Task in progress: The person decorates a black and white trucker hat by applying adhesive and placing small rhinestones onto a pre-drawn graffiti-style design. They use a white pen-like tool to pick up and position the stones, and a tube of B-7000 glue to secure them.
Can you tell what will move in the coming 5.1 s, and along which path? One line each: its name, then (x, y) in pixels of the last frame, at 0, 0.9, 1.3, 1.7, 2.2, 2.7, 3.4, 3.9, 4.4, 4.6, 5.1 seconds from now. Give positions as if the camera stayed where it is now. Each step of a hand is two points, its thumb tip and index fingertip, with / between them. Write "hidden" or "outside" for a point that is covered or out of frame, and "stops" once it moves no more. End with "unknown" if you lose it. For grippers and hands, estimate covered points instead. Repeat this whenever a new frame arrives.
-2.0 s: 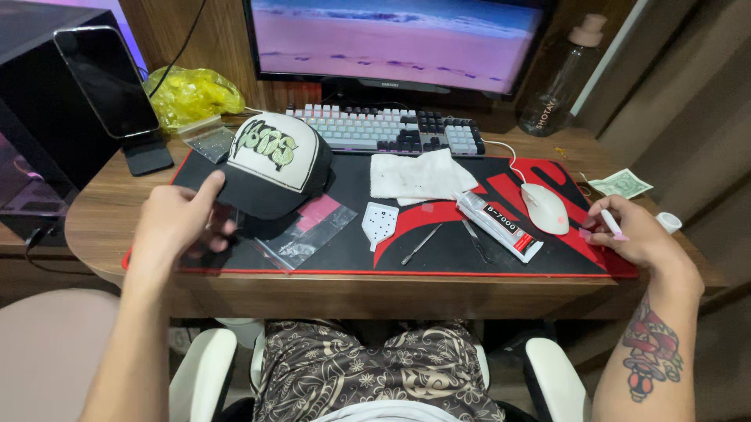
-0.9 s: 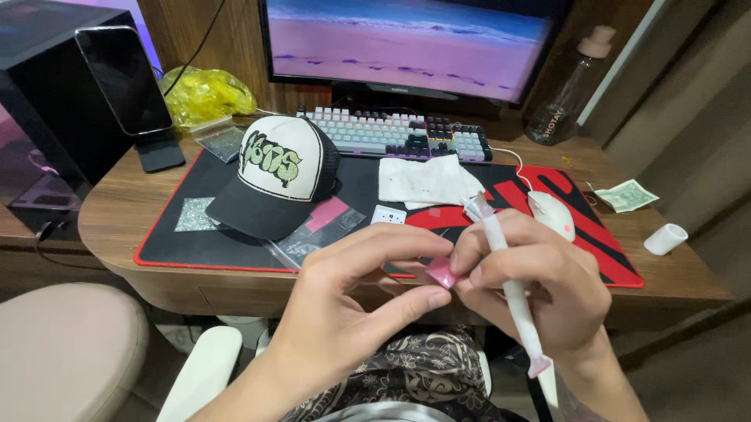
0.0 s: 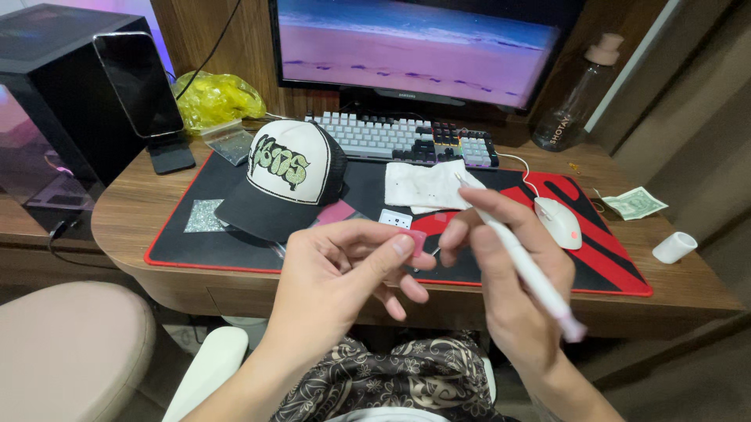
white rhinestone picker pen: (516, 252) (512, 323) (511, 323) (510, 324) (507, 321) (504, 319) (501, 312) (505, 287) (502, 241) (495, 239) (478, 242)
left hand: (409, 241)/(423, 243) (411, 243)/(424, 236) (413, 245)/(424, 238) (414, 247)/(426, 240) (414, 249)/(423, 241) (413, 254)/(423, 243) (405, 257)/(413, 242) (406, 250)/(419, 244) (402, 243)/(417, 238) (400, 244)/(421, 242) (406, 254)/(426, 247)
right hand: (482, 234)/(465, 194) (444, 268)/(459, 265) (443, 270)/(457, 266) (442, 271)/(456, 267) (439, 270)/(453, 266) (436, 268)/(446, 262) (426, 265)/(438, 259) (434, 261)/(441, 250) (462, 238)/(457, 241) (470, 237)/(461, 242) (481, 239)/(474, 248)

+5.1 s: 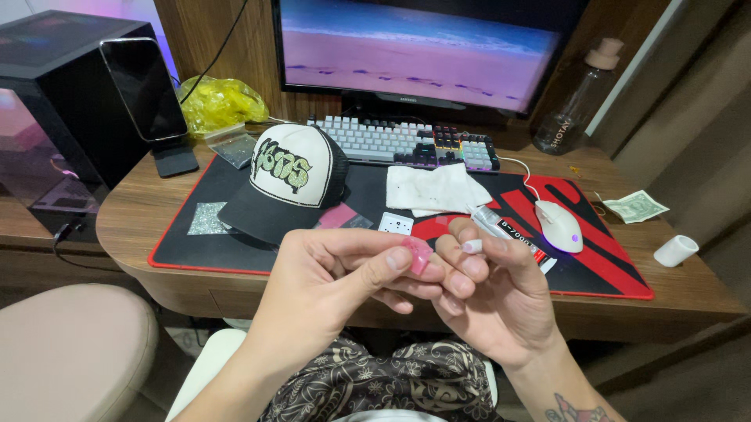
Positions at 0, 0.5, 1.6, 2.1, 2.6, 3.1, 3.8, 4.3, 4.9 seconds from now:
black and white trucker hat: (287, 182) (287, 182) (287, 182) (287, 182) (305, 169) (305, 149) (359, 166) (366, 184) (343, 169)
white rhinestone picker pen: (479, 245) (510, 238) (647, 244) (520, 212) (450, 236) stops
small pink wax square: (417, 256) (414, 240) (612, 262) stops
B-7000 glue tube: (513, 236) (513, 236) (513, 236) (513, 236) (484, 209) (496, 221) (549, 203) (529, 192) (498, 222)
left hand: (408, 256)/(428, 250) (401, 243)/(424, 235) (312, 266)/(311, 253) (234, 217)/(242, 222) (249, 174)/(266, 184) (287, 156)/(284, 148) (282, 180)/(324, 136) (300, 201)/(326, 154) (263, 168)/(306, 145)
right hand: (482, 242)/(475, 251) (510, 232)/(494, 237) (610, 260)/(615, 257) (515, 209)/(500, 179) (482, 216)/(466, 193) (485, 239)/(489, 209) (530, 187)/(510, 185) (518, 200)/(505, 179) (478, 226)/(479, 180)

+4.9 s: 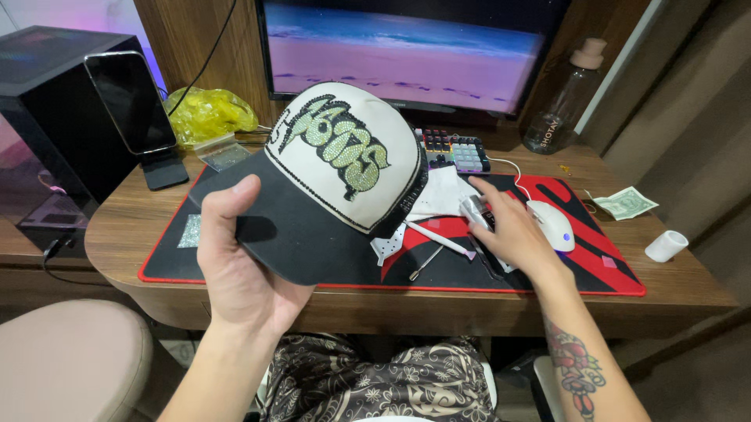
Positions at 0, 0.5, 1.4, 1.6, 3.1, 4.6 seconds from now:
black and white trucker hat: (317, 181) (308, 177) (298, 172) (297, 173) (321, 187) (389, 238)
white rhinestone picker pen: (440, 239) (421, 226) (434, 202) (419, 197) (530, 160) (637, 260)
left hand: (247, 179)/(291, 154) (237, 175)/(278, 149) (228, 168)/(273, 141) (229, 168)/(275, 139) (295, 189)/(320, 167) (366, 295)/(414, 234)
right hand: (471, 227)/(470, 181) (424, 234)/(424, 221) (407, 211)/(403, 209) (397, 216)/(395, 221) (505, 161)/(500, 167) (545, 228)/(542, 223)

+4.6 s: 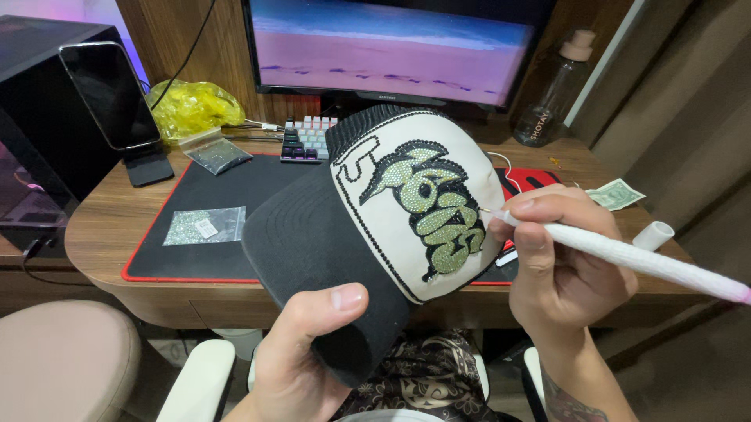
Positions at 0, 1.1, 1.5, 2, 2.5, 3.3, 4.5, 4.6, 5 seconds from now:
black and white trucker hat: (373, 234) (372, 235) (275, 172) (264, 169) (270, 170) (272, 173) (360, 227) stops
white rhinestone picker pen: (622, 254) (620, 252) (515, 170) (414, 201) (392, 205) (400, 200) (599, 239) stops
left hand: (351, 294)/(400, 230) (350, 285)/(395, 237) (213, 186)/(247, 135) (199, 174)/(229, 129) (205, 175)/(233, 132) (212, 173)/(246, 136) (333, 252)/(373, 222) (331, 256)/(363, 207) (331, 260)/(365, 212)
right hand: (531, 222)/(528, 217) (527, 216)/(523, 211) (460, 174)/(456, 178) (387, 219)/(387, 224) (367, 229)/(370, 230) (374, 221)/(374, 224) (504, 206)/(504, 201) (508, 209)/(506, 204) (499, 209)/(497, 204)

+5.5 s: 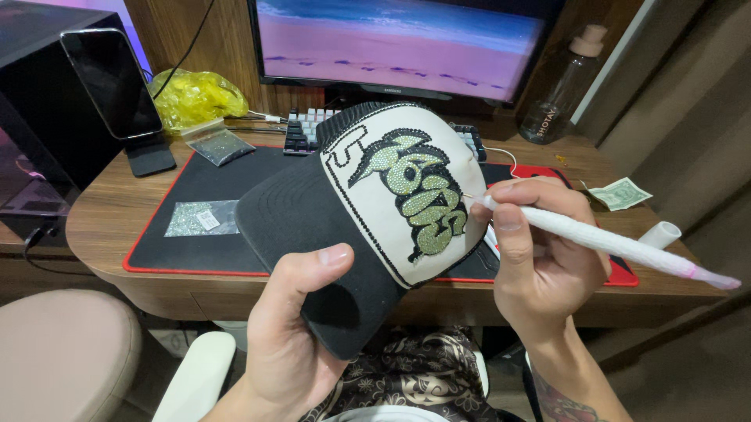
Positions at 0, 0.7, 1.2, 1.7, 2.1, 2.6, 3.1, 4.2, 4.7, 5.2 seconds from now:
black and white trucker hat: (364, 220) (359, 220) (363, 218) (274, 165) (270, 162) (270, 168) (267, 167) (276, 168) stops
white rhinestone picker pen: (603, 240) (593, 238) (603, 236) (473, 173) (422, 187) (418, 180) (418, 184) (425, 181) (436, 175) (432, 178)
left hand: (339, 252)/(374, 201) (337, 253)/(372, 202) (336, 246)/(368, 194) (225, 168)/(258, 123) (216, 163)/(249, 124) (220, 163)/(245, 130) (218, 161)/(248, 126) (228, 164)/(256, 130) (230, 163)/(261, 131) (231, 164)/(267, 134)
right hand: (508, 205)/(505, 199) (500, 204)/(501, 196) (510, 204)/(508, 199) (430, 179)/(428, 181) (395, 202)/(391, 205) (394, 195)/(393, 197) (394, 200)/(393, 203) (398, 194)/(395, 203) (410, 182)/(404, 188) (406, 187)/(401, 194)

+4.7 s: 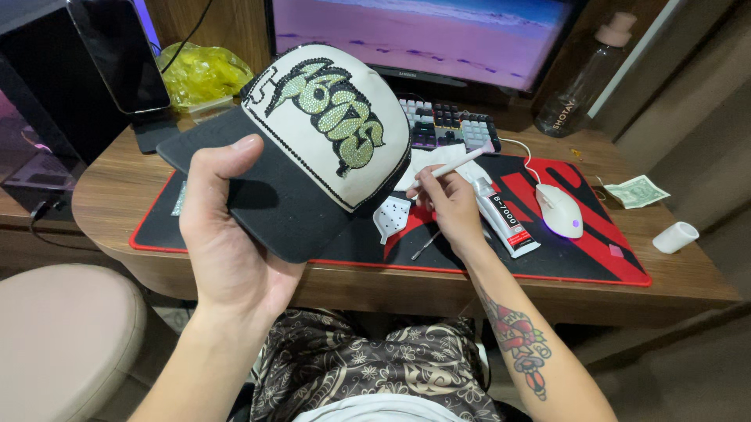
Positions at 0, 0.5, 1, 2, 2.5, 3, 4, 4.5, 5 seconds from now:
black and white trucker hat: (297, 150) (296, 151) (297, 151) (320, 160) (369, 198) stops
white rhinestone picker pen: (452, 165) (448, 168) (445, 169) (520, 141) (635, 227) (631, 228) (624, 225) (623, 222) (634, 211)
left hand: (248, 142)/(280, 110) (249, 143)/(287, 113) (249, 142)/(282, 113) (282, 158)/(316, 129) (335, 222)/(372, 171) (339, 229)/(366, 173) (343, 232)/(376, 173) (345, 230)/(391, 192) (339, 221)/(369, 174)
right hand: (425, 171)/(418, 177) (420, 176)/(415, 183) (416, 179)/(412, 188) (493, 145)/(472, 159) (535, 192)/(527, 182) (530, 190)/(525, 181) (522, 189)/(515, 180) (519, 186)/(515, 178) (536, 181)/(528, 176)

